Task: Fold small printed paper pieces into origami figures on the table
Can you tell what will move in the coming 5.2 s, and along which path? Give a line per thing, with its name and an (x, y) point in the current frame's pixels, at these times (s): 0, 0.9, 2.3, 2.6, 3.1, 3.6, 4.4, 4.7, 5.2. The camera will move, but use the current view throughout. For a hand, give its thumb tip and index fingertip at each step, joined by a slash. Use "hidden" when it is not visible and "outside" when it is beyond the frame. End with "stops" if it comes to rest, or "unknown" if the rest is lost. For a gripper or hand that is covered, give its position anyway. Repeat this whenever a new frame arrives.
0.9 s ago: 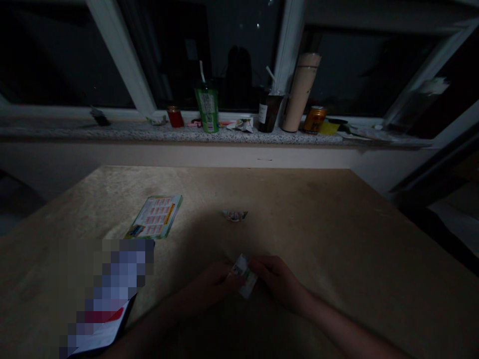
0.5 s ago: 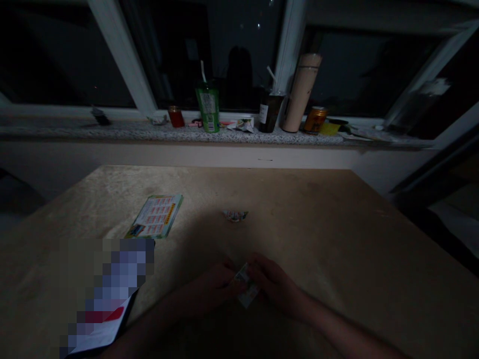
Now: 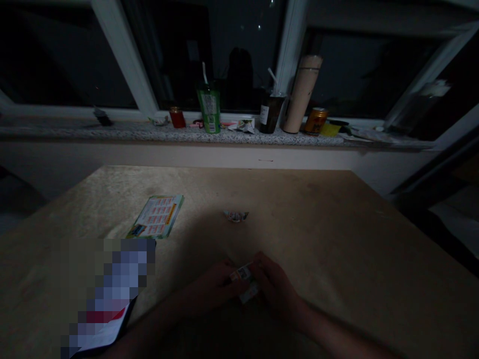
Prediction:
small folded printed paper: (245, 282) (246, 273) (243, 260) (242, 262) (244, 260) (245, 265) (243, 271) stops
left hand: (251, 282)/(247, 301) (246, 273)/(245, 293) (249, 283)/(253, 293) (248, 279)/(242, 300) (236, 257)/(242, 270) (233, 262)/(240, 251) (237, 287)/(243, 270) (241, 295)/(245, 275) (242, 280)/(244, 274)
right hand: (252, 264)/(252, 279) (249, 262)/(251, 282) (254, 261)/(253, 292) (252, 264)/(252, 294) (255, 255)/(260, 275) (254, 259)/(259, 270) (250, 289)/(252, 273) (248, 288)/(252, 277) (248, 286)/(252, 278)

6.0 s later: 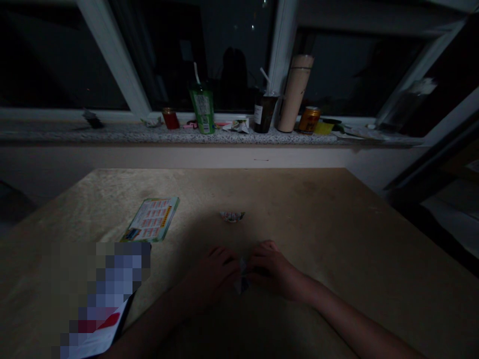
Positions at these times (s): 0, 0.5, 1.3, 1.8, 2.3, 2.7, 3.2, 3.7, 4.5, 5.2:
small folded printed paper: (242, 275) (240, 276) (244, 269) (242, 263) (241, 263) (238, 271) (236, 270) (236, 270) (241, 282) (244, 273)
left hand: (238, 273)/(242, 278) (236, 264)/(238, 268) (240, 268)/(239, 271) (235, 260)/(240, 260) (234, 257)/(236, 242) (239, 266)/(242, 251) (235, 262)/(238, 255) (236, 262)/(238, 255) (247, 274)/(242, 295) (240, 269)/(238, 289)
right hand: (245, 279)/(247, 276) (245, 271)/(248, 272) (249, 261)/(253, 273) (246, 268)/(245, 258) (248, 263)/(249, 267) (244, 270)/(245, 274) (243, 273)/(247, 281) (245, 270)/(243, 281) (244, 273)/(250, 288) (248, 265)/(251, 279)

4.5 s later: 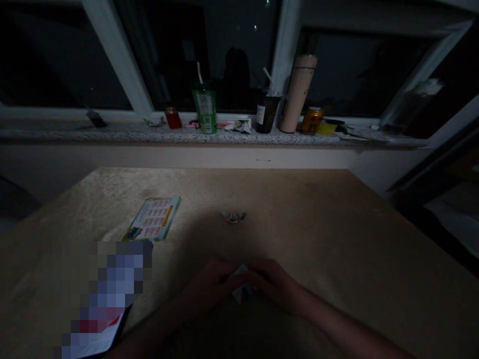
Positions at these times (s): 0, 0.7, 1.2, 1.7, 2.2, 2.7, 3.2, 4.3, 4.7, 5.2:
small folded printed paper: (242, 283) (245, 274) (246, 274) (246, 275) (244, 286) (243, 281) (245, 282) (247, 269) (248, 267) (253, 264)
left hand: (248, 275)/(243, 296) (241, 270)/(239, 290) (236, 267)/(238, 286) (239, 269)/(237, 288) (248, 279)/(243, 295) (246, 275)/(241, 292) (247, 281)/(242, 297) (239, 269)/(235, 293) (239, 268)/(237, 289) (242, 265)/(239, 281)
right hand: (245, 274)/(251, 290) (250, 266)/(252, 281) (251, 264)/(252, 279) (249, 268)/(251, 283) (246, 278)/(248, 294) (245, 278)/(246, 295) (245, 282)/(245, 297) (251, 257)/(259, 276) (254, 254)/(261, 273) (258, 262)/(275, 282)

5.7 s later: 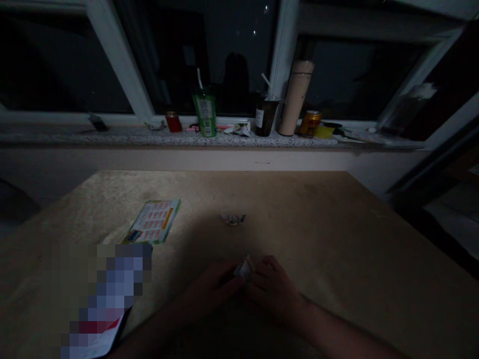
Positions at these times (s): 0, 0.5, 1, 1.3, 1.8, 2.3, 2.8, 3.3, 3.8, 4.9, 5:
small folded printed paper: (245, 269) (239, 275) (240, 278) (241, 277) (244, 277) (242, 272) (239, 267) stops
left hand: (241, 281)/(247, 276) (238, 273)/(243, 274) (237, 276)/(243, 264) (237, 283)/(241, 260) (239, 295)/(242, 281) (238, 280)/(241, 275) (235, 275)/(235, 274) (234, 266)/(236, 274) (232, 265)/(231, 266) stops
right hand: (241, 290)/(247, 295) (247, 293)/(244, 275) (253, 273)/(253, 271) (256, 272)/(251, 275) (258, 281)/(247, 275) (246, 279)/(251, 278) (245, 272)/(251, 274) (248, 269)/(245, 270) (245, 269)/(245, 270) (243, 267)/(237, 257) (243, 267)/(238, 259)

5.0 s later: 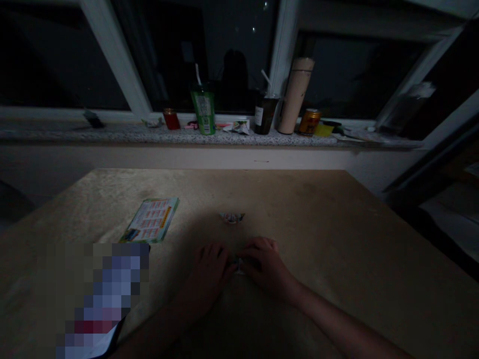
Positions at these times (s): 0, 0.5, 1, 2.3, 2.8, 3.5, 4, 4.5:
small folded printed paper: (237, 265) (239, 265) (241, 266) (246, 267) (246, 268) (247, 278) (242, 265) (240, 265)
left hand: (233, 262)/(231, 261) (238, 271)/(238, 269) (237, 272)/(236, 284) (233, 270)/(231, 281) (232, 272)/(234, 280) (244, 285)/(247, 287) (234, 270)/(236, 278) (235, 270)/(238, 277)
right hand: (242, 266)/(237, 257) (246, 265)/(243, 259) (242, 266)/(241, 270) (246, 259)/(247, 267) (247, 258)/(247, 265) (240, 269)/(242, 278) (243, 277)/(256, 288) (244, 271)/(258, 287)

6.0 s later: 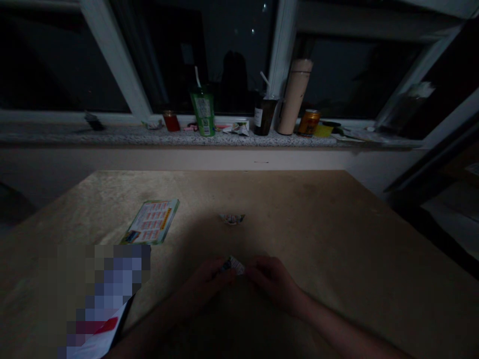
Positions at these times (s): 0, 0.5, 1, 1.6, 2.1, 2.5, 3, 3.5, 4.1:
small folded printed paper: (235, 266) (238, 270) (239, 271) (237, 271) (241, 281) (242, 283) (241, 280) (237, 271) (238, 271)
left hand: (235, 271)/(234, 280) (237, 278)/(236, 287) (239, 282)/(243, 290) (236, 276)/(235, 286) (238, 276)/(236, 289) (235, 270)/(229, 293) (238, 281)/(238, 286) (238, 282)/(239, 274) (238, 282)/(238, 261)
right hand: (244, 270)/(251, 284) (243, 275)/(250, 288) (244, 271)/(244, 288) (244, 275)/(248, 274) (243, 271)/(249, 280) (243, 270)/(248, 282) (243, 271)/(248, 279) (242, 274)/(245, 263) (245, 274)/(242, 271)

